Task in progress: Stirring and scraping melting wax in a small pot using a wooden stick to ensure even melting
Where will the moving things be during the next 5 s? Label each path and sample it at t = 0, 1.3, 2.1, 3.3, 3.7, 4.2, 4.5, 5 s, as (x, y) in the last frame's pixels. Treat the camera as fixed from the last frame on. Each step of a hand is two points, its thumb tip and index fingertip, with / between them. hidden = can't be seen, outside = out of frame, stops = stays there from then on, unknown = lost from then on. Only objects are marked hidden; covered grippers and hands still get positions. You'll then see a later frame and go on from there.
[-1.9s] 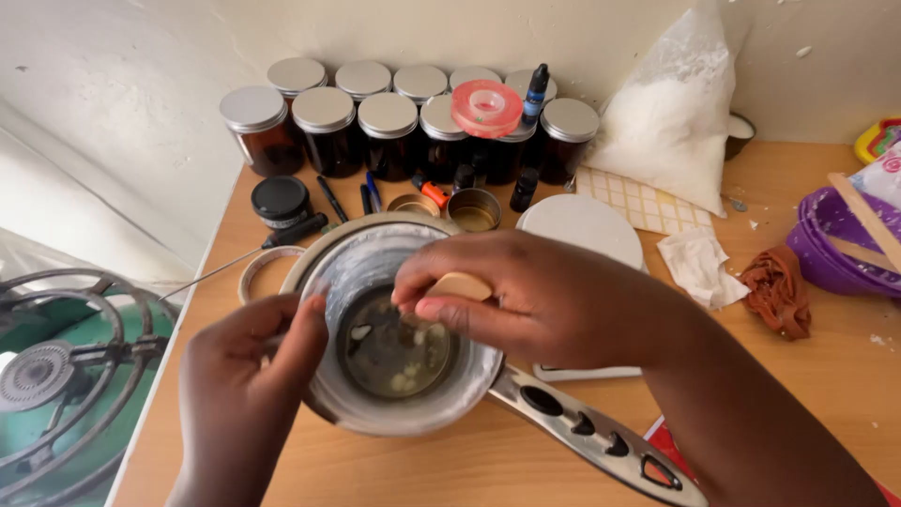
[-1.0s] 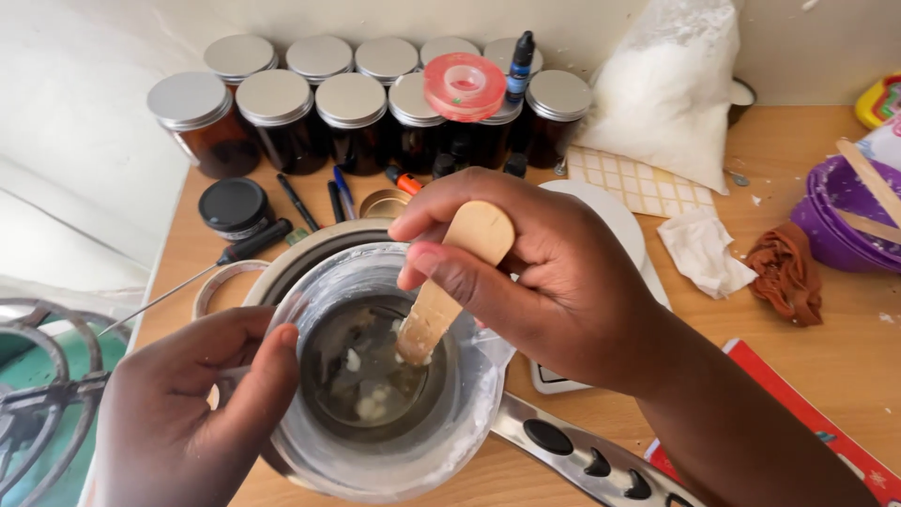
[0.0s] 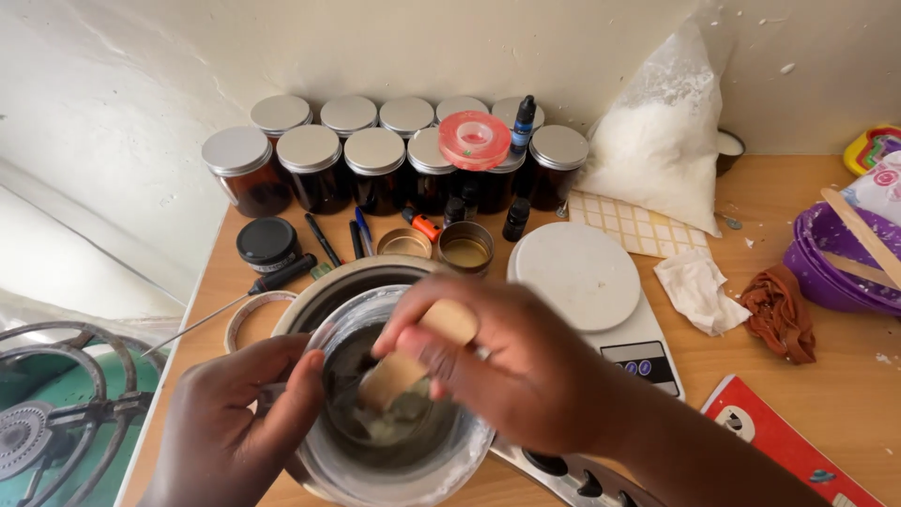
wooden stirring stick: (411, 361) (428, 328) (427, 333) (400, 388) (414, 334) (394, 393) (374, 351) (438, 337)
left hand: (320, 360)/(321, 396) (297, 362)/(279, 421) (302, 361)/(274, 421) (297, 367)/(275, 424) (302, 368)/(287, 424) (307, 374)/(305, 416) (305, 367)/(294, 419) (304, 369)/(297, 424)
right hand: (407, 338)/(382, 354) (428, 311)/(414, 311) (417, 342)/(410, 344) (386, 384)/(382, 389) (402, 348)/(381, 338) (382, 403)/(379, 408) (423, 384)/(390, 391) (449, 326)/(424, 317)

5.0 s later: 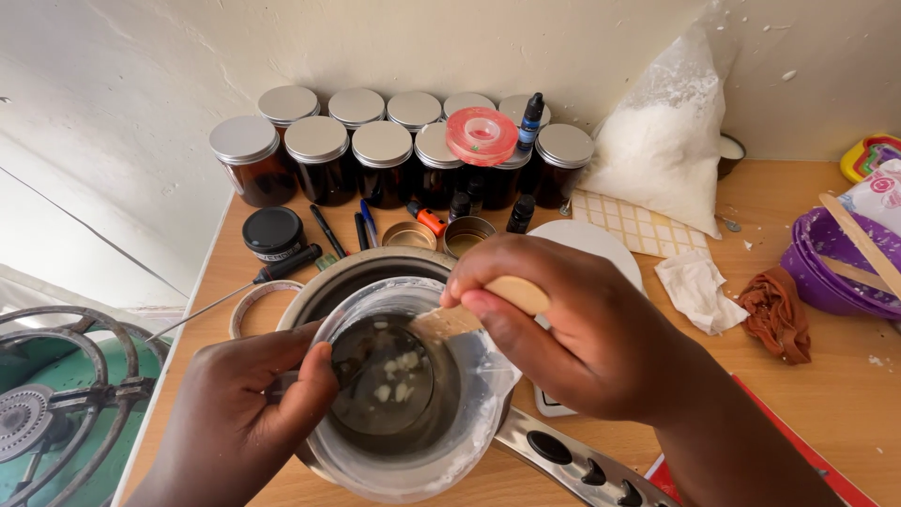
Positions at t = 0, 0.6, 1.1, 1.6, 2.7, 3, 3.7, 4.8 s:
wooden stirring stick: (470, 314) (463, 324) (456, 294) (547, 241) (477, 263) (520, 225) (582, 233) (424, 361)
translucent plastic wax jug: (405, 387) (401, 386) (410, 387) (408, 389) (406, 391) (403, 388) (392, 365) (398, 381)
left hand: (326, 347)/(317, 402) (326, 350)/(332, 392) (330, 355)/(346, 381) (329, 366)/(332, 398) (322, 365)/(335, 386) (324, 375)/(352, 356) (300, 339)/(278, 390) (330, 364)/(347, 384)
right hand: (482, 303)/(456, 295) (445, 335)/(429, 332) (461, 274)/(446, 270) (584, 188)/(581, 194) (503, 202)/(516, 202) (565, 148)/(578, 155) (628, 170)/(630, 171) (431, 353)/(411, 353)

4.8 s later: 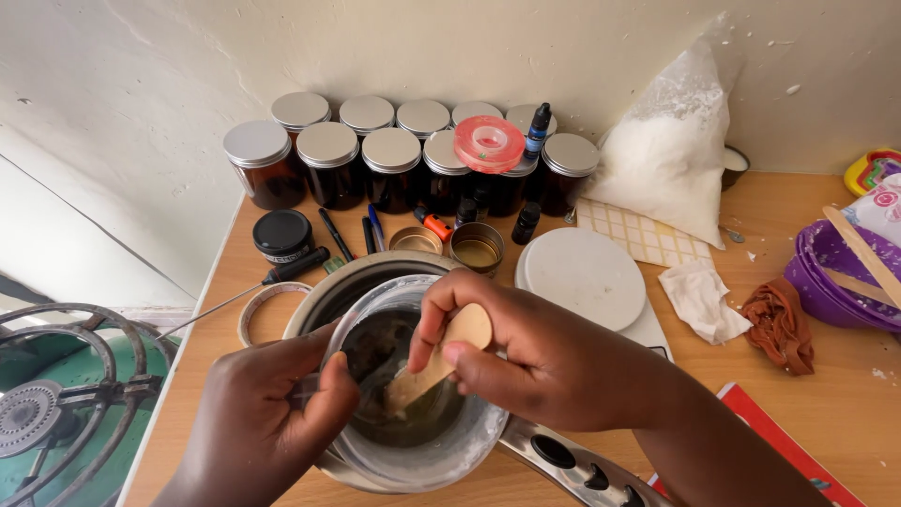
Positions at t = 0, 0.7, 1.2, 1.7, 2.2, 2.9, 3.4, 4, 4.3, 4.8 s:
wooden stirring stick: (438, 361) (446, 356) (457, 327) (462, 327) (459, 323) (472, 303) (442, 336) (412, 367) (459, 312) (448, 328)
left hand: (343, 363)/(358, 384) (346, 368)/(375, 324) (346, 368)/(378, 332) (345, 368)/(374, 328) (342, 367)/(371, 340) (337, 361)/(339, 387) (335, 359)/(355, 370) (344, 363)/(370, 342) (341, 359)/(352, 374) (340, 366)/(373, 329)
right hand: (445, 352)/(424, 352) (444, 356)/(424, 356) (459, 315)/(443, 323) (472, 310)/(450, 315) (466, 307)/(452, 312) (497, 293)/(474, 291) (455, 330)/(433, 334) (409, 372)/(397, 348) (464, 299)/(450, 296) (456, 327)/(436, 319)

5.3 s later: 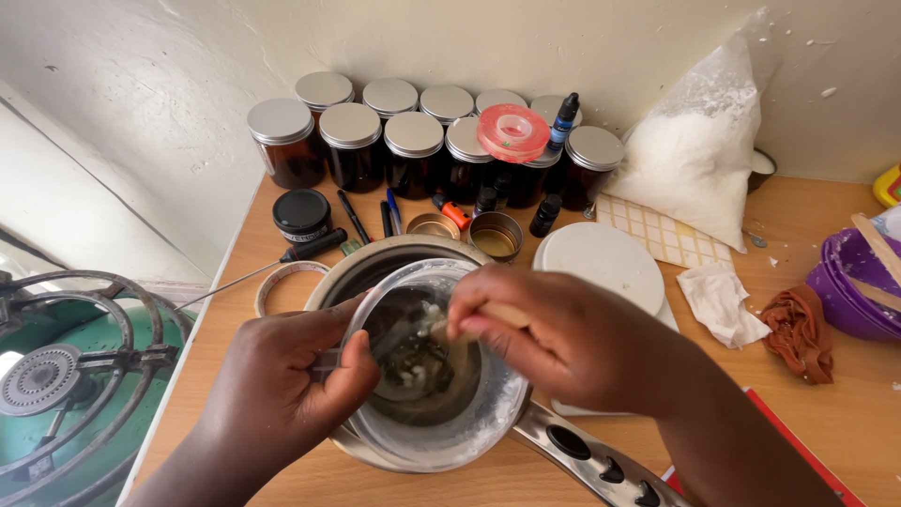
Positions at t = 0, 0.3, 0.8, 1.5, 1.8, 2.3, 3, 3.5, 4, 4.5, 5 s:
wooden stirring stick: (479, 318) (469, 336) (491, 292) (477, 334) (484, 318) (460, 350) (462, 345) (479, 334) (502, 290) (467, 305) (482, 303)
left hand: (364, 344)/(399, 318) (365, 345)/(401, 308) (366, 342)/(400, 318) (365, 343)/(396, 317) (366, 342)/(396, 305) (371, 343)/(397, 327) (369, 343)/(399, 319) (367, 344)/(398, 327) (363, 341)/(387, 344) (367, 343)/(393, 332) (358, 340)/(363, 363)
right hand: (473, 328)/(457, 327) (498, 336)/(471, 334) (516, 297)/(495, 286) (507, 335)/(486, 320) (471, 334)/(463, 332) (452, 355)/(440, 361) (452, 356)/(440, 354) (511, 321)/(496, 321) (537, 292)/(517, 287) (499, 333)/(478, 317) (512, 319)/(493, 306)

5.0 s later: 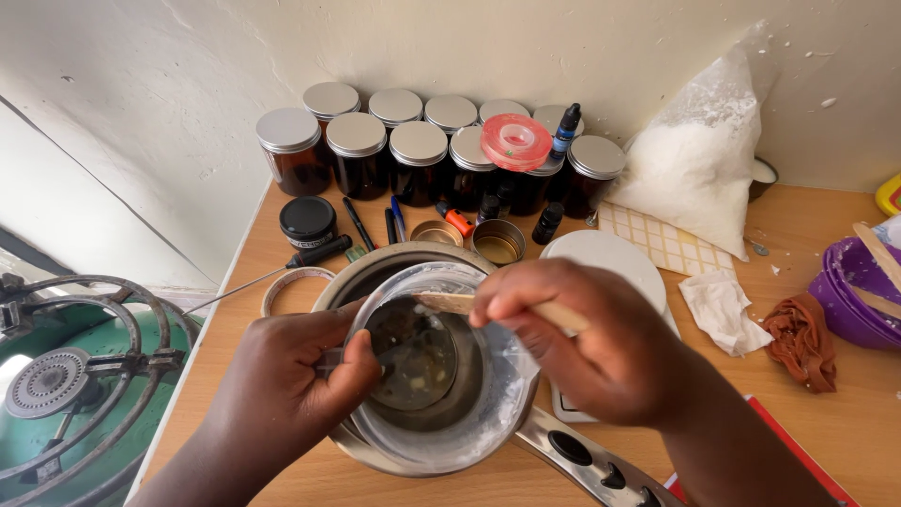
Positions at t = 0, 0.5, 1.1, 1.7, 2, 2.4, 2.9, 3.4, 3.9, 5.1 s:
wooden stirring stick: (486, 307) (478, 318) (473, 321) (482, 323) (453, 343) (467, 319) (449, 363) (454, 364) (456, 364) (483, 314)
left hand: (364, 343)/(369, 365) (369, 344)/(375, 365) (369, 346)/(386, 355) (373, 347)/(397, 347) (372, 347)/(399, 343) (368, 345)/(388, 356) (373, 346)/(403, 337) (372, 345)/(402, 335) (375, 345)/(406, 324) (375, 350)/(409, 322)
right hand: (515, 323)/(497, 310) (484, 331)/(467, 320) (478, 332)/(463, 322) (482, 326)/(470, 323) (474, 341)/(449, 331) (484, 323)/(465, 317) (446, 366)/(425, 368) (445, 373)/(431, 376) (445, 377)/(434, 374) (477, 308)/(469, 302)

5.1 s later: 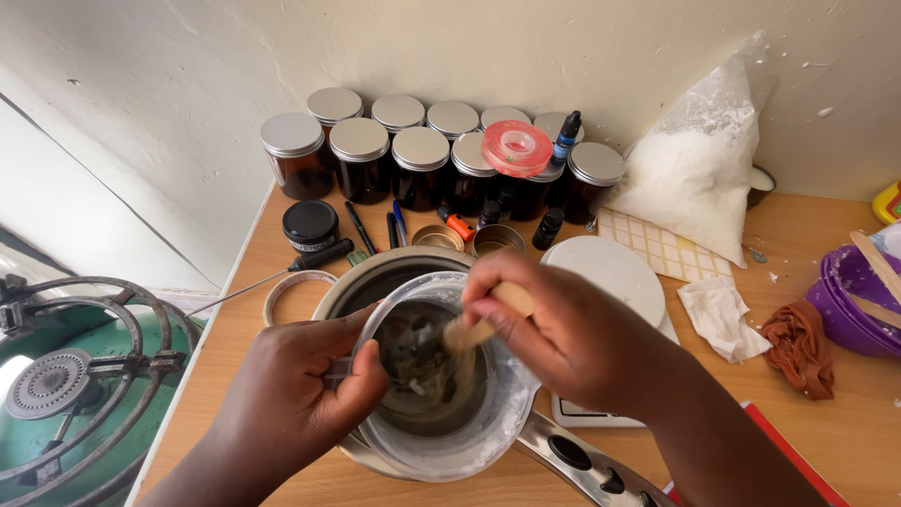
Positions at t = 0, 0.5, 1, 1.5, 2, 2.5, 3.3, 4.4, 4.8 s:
wooden stirring stick: (484, 318) (483, 327) (479, 339) (479, 342) (466, 330) (475, 313) (448, 334) (440, 345) (467, 305)
translucent plastic wax jug: (445, 375) (441, 374) (439, 373) (435, 366) (426, 340) (426, 341) (433, 353) stops
left hand: (378, 353)/(411, 326) (376, 351)/(408, 315) (374, 353)/(408, 318) (371, 345)/(388, 351) (359, 328)/(320, 369) (355, 324)/(320, 364) (362, 332)/(384, 348) (365, 341)/(395, 339) (366, 339)/(385, 350)
right hand: (479, 313)/(471, 307) (468, 337)/(457, 336) (465, 348)/(455, 346) (462, 355)/(452, 349) (462, 316)/(454, 319) (474, 310)/(462, 308) (467, 333)/(443, 331) (444, 365)/(426, 331) (490, 305)/(481, 294)

